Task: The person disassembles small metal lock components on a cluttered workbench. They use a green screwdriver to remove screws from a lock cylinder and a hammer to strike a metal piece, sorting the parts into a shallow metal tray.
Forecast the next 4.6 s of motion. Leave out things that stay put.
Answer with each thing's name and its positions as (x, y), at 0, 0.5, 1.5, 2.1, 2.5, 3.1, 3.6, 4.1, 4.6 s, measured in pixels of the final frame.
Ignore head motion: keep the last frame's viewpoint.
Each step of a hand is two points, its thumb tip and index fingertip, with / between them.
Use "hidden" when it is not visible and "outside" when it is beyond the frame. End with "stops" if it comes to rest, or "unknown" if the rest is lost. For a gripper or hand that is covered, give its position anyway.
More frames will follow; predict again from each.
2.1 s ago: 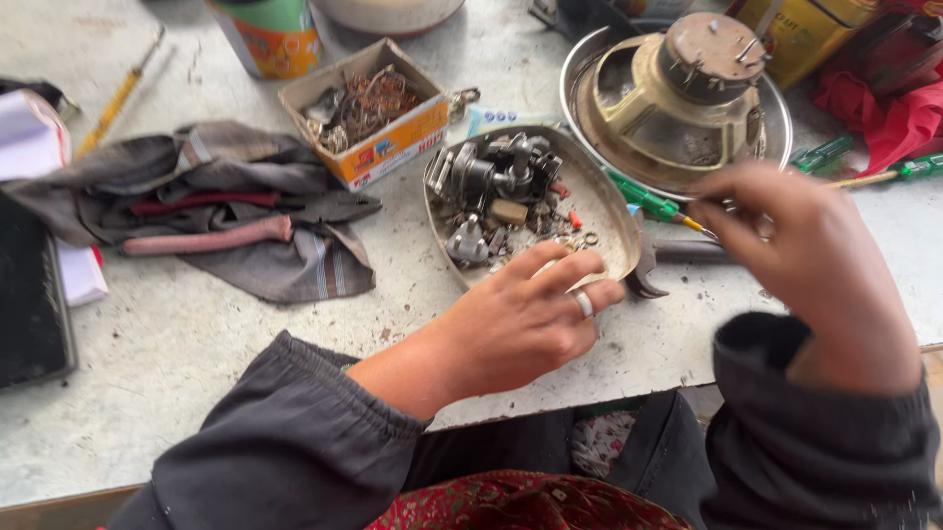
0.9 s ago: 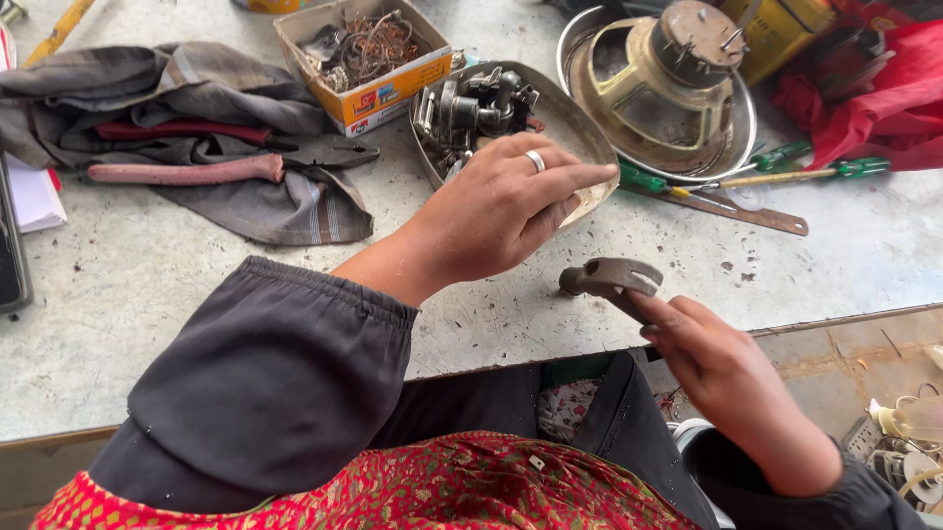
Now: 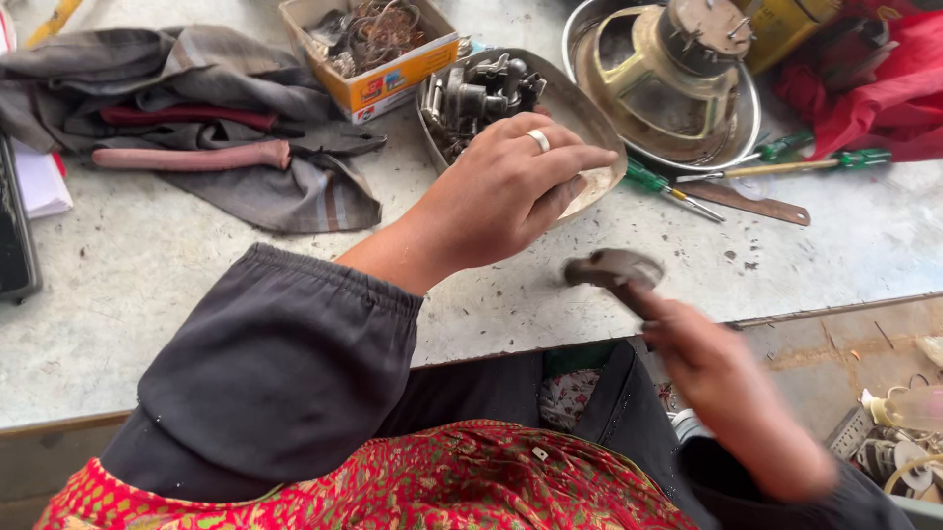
claw hammer: (651, 306) (720, 268) (730, 239) stops
small metal lock piece: (576, 277) (574, 275) (590, 173) (601, 172) (601, 174) (606, 180) (615, 177) (621, 173) (621, 172)
left hand: (573, 187)/(607, 157) (570, 298)/(557, 256) (579, 189)/(584, 168) (576, 187)/(587, 170) (573, 194)/(587, 177) (585, 199)/(590, 181) (593, 195)/(607, 171) (601, 200)/(622, 163) (589, 193)/(611, 164)
right hand: (651, 339)/(638, 289) (697, 276)/(703, 234) (594, 181)/(581, 171) (592, 205)/(578, 178) (588, 203)/(588, 181) (592, 204)/(589, 187) (599, 200)/(604, 171) (605, 199)/(604, 173) (600, 199)/(615, 166)

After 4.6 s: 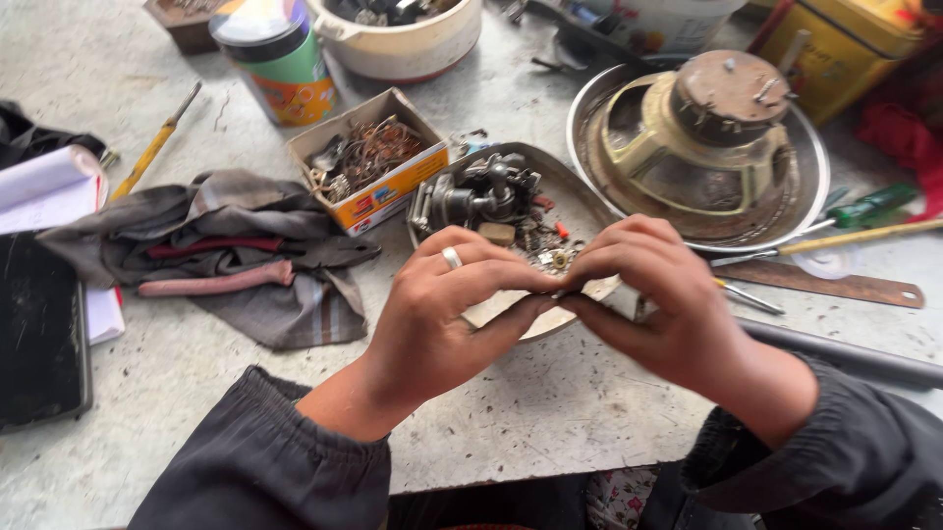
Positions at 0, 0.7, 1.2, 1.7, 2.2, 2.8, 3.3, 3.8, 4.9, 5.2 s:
small metal lock piece: (557, 294) (559, 291) (532, 293) (448, 248) (447, 231) (472, 225) (464, 222) (493, 248) hidden hidden
red cloth bag: (902, 140) (902, 140) (902, 140) (902, 140) outside outside stops
green screwdriver with yellow-sleeved shaft: (722, 286) (722, 286) (722, 286) (722, 286) (722, 286) (722, 286) (722, 286) (704, 273) (796, 218) (853, 258)
left hand: (540, 308)/(551, 282) (544, 302)/(549, 282) (512, 295)/(515, 275) (439, 253)/(431, 243) (438, 240)/(432, 227) (462, 232)/(455, 214) (456, 229)/(452, 217) (489, 260)/(487, 241) (439, 252)/(412, 240) (466, 289)/(445, 277)
right hand: (566, 306)/(573, 275) (563, 306)/(570, 279) (550, 320)/(548, 291) (941, 71)/outside outside outside (922, 200)/(919, 153) (726, 279)/(733, 260) (821, 244)/(808, 247) (859, 244)/(842, 243)

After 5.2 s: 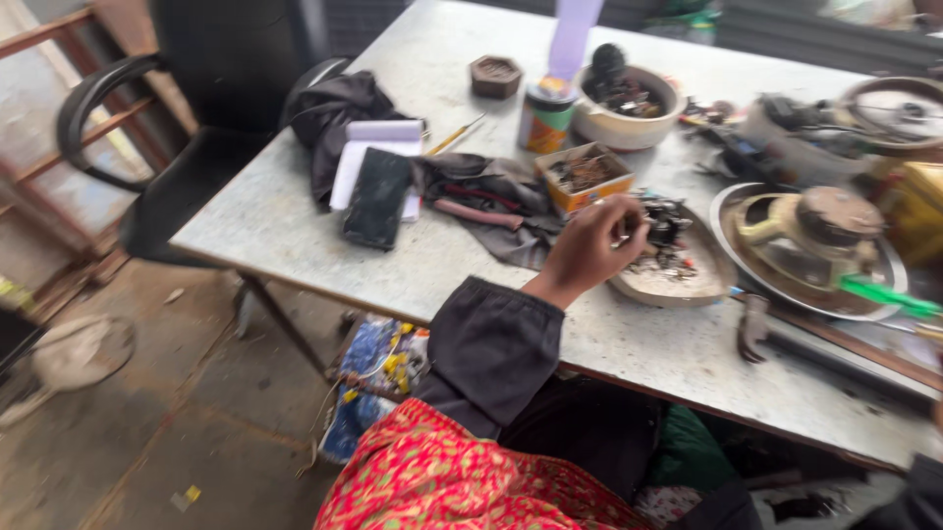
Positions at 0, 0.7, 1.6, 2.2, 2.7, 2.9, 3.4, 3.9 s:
green screwdriver with yellow-sleeved shaft: (906, 303) hidden hidden (843, 258) stops
cream pot of scrap parts: (626, 106) (626, 106) (664, 137) (573, 104) stops
white plastic tub of parts: (803, 140) (803, 140) (803, 140) (803, 140) (778, 113) (775, 124) (766, 134) (766, 137)
brown ring-shaped rim: (891, 115) (891, 115) (891, 115) (891, 115) (891, 115) (891, 115) (891, 115) (845, 78)
left hand: (645, 228)/(637, 216) (561, 144)/(555, 136) (576, 183)/(570, 173) (577, 194)/(571, 186) (576, 197)/(570, 189) (576, 196)/(570, 188) (570, 195)/(568, 186) (579, 196)/(577, 186)
right hand: (920, 319)/(907, 319) (732, 209)/(762, 160) (686, 185)/(673, 156) (647, 107)/(628, 89) (748, 138)/(751, 115) (761, 135)/(762, 126) (800, 123)/(796, 117) (813, 105)/(775, 94)

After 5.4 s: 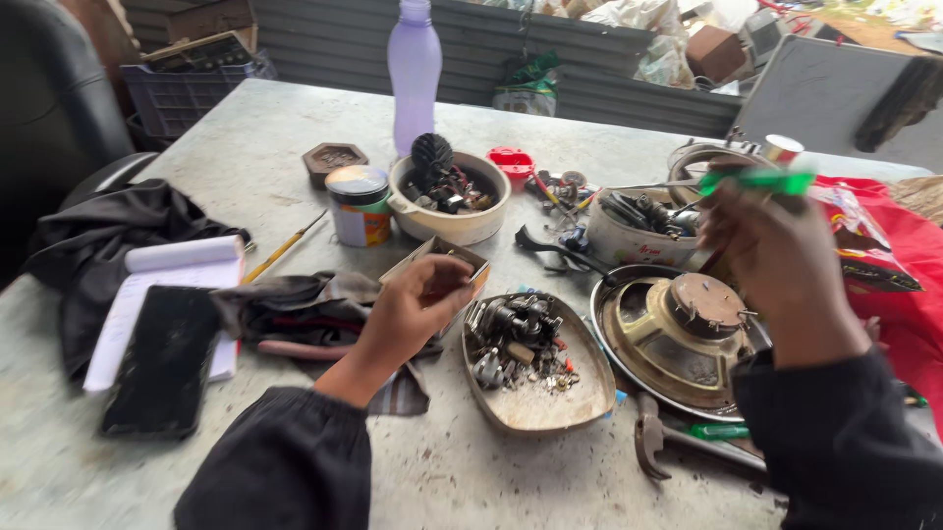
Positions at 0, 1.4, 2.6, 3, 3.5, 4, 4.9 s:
small metal lock piece: (474, 283) (512, 300) hidden hidden hidden hidden hidden
green screwdriver with bare steel shaft: (707, 183) (573, 347) (580, 350) (562, 349) (628, 331) (571, 369) (569, 358)
left hand: (465, 293)/(466, 276) (502, 300)/(514, 292) (517, 323)/(534, 312) (534, 332)/(552, 330) (419, 252)/(430, 243) (530, 352)/(544, 325) (531, 330)/(538, 307)
right hand: (737, 192)/(725, 175) (591, 365)/(573, 339) (598, 368)/(577, 342) (582, 373)/(570, 349) (623, 347)/(619, 324) (577, 391)/(573, 355) (576, 377)/(574, 352)

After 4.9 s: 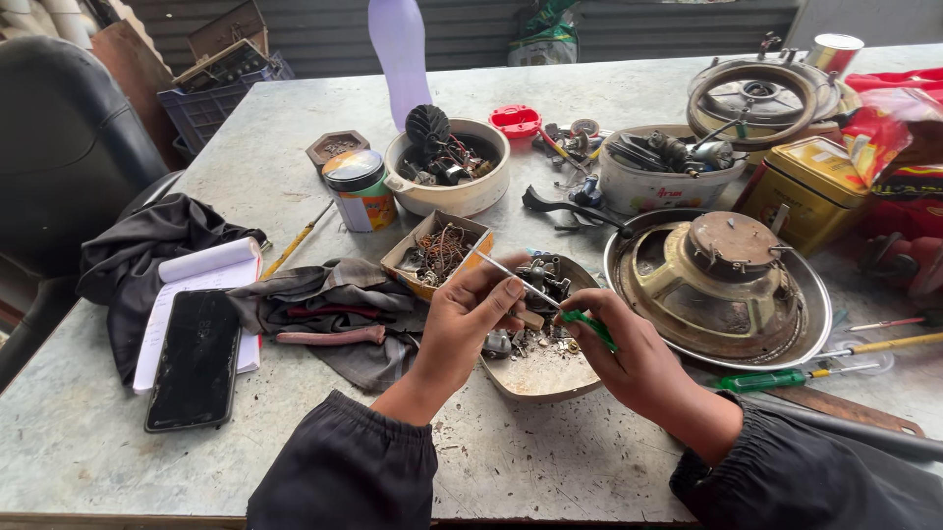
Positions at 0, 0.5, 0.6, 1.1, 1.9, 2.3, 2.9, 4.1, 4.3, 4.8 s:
left hand: (513, 287)/(523, 261) (532, 301)/(549, 297) (532, 303)/(550, 301) (521, 298)/(538, 279) (470, 263)/(476, 242) (485, 276)/(490, 252) (491, 279)/(500, 258) (492, 285)/(501, 271) stops
right hand: (575, 330)/(572, 304) (575, 328)/(568, 307) (580, 325)/(566, 310) (575, 338)/(566, 313) (576, 346)/(560, 301) (580, 344)/(563, 300) (600, 323)/(562, 306) (581, 347)/(555, 315) (575, 340)/(559, 298) (576, 349)/(559, 308)

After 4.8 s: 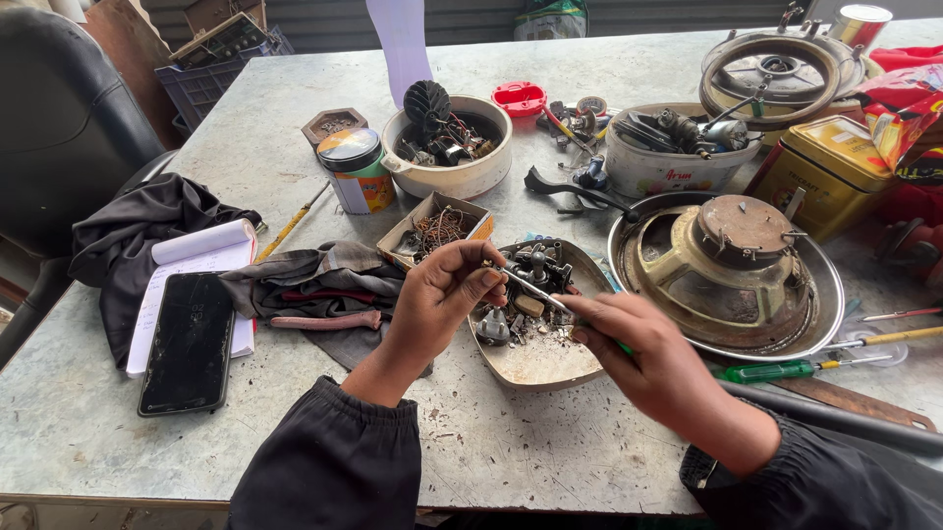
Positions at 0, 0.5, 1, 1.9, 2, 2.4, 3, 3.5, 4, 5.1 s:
small metal lock piece: (492, 265) (492, 264) (482, 260) (481, 243) (479, 243) (483, 247) (483, 250) (478, 244) (486, 236) (492, 215)
green screwdriver with bare steel shaft: (575, 314) (578, 296) (579, 288) (569, 293) (563, 297) (570, 291) (568, 297) (568, 289) (569, 286) (568, 273)
left hand: (492, 276)/(503, 263) (495, 275)/(506, 265) (485, 269)/(496, 258) (476, 254)/(487, 245) (477, 255)/(486, 245) (477, 256)/(489, 245) (475, 258)/(486, 245) (473, 256)/(485, 243) (479, 245)/(489, 236) (488, 222)/(498, 213)
right hand: (576, 340)/(560, 297) (587, 317)/(570, 275) (593, 311)/(582, 278) (566, 316)/(574, 293) (567, 317)/(566, 297) (578, 314)/(578, 286) (561, 315)/(567, 291) (575, 315)/(572, 277) (576, 294)/(571, 275) (571, 287)/(577, 264)

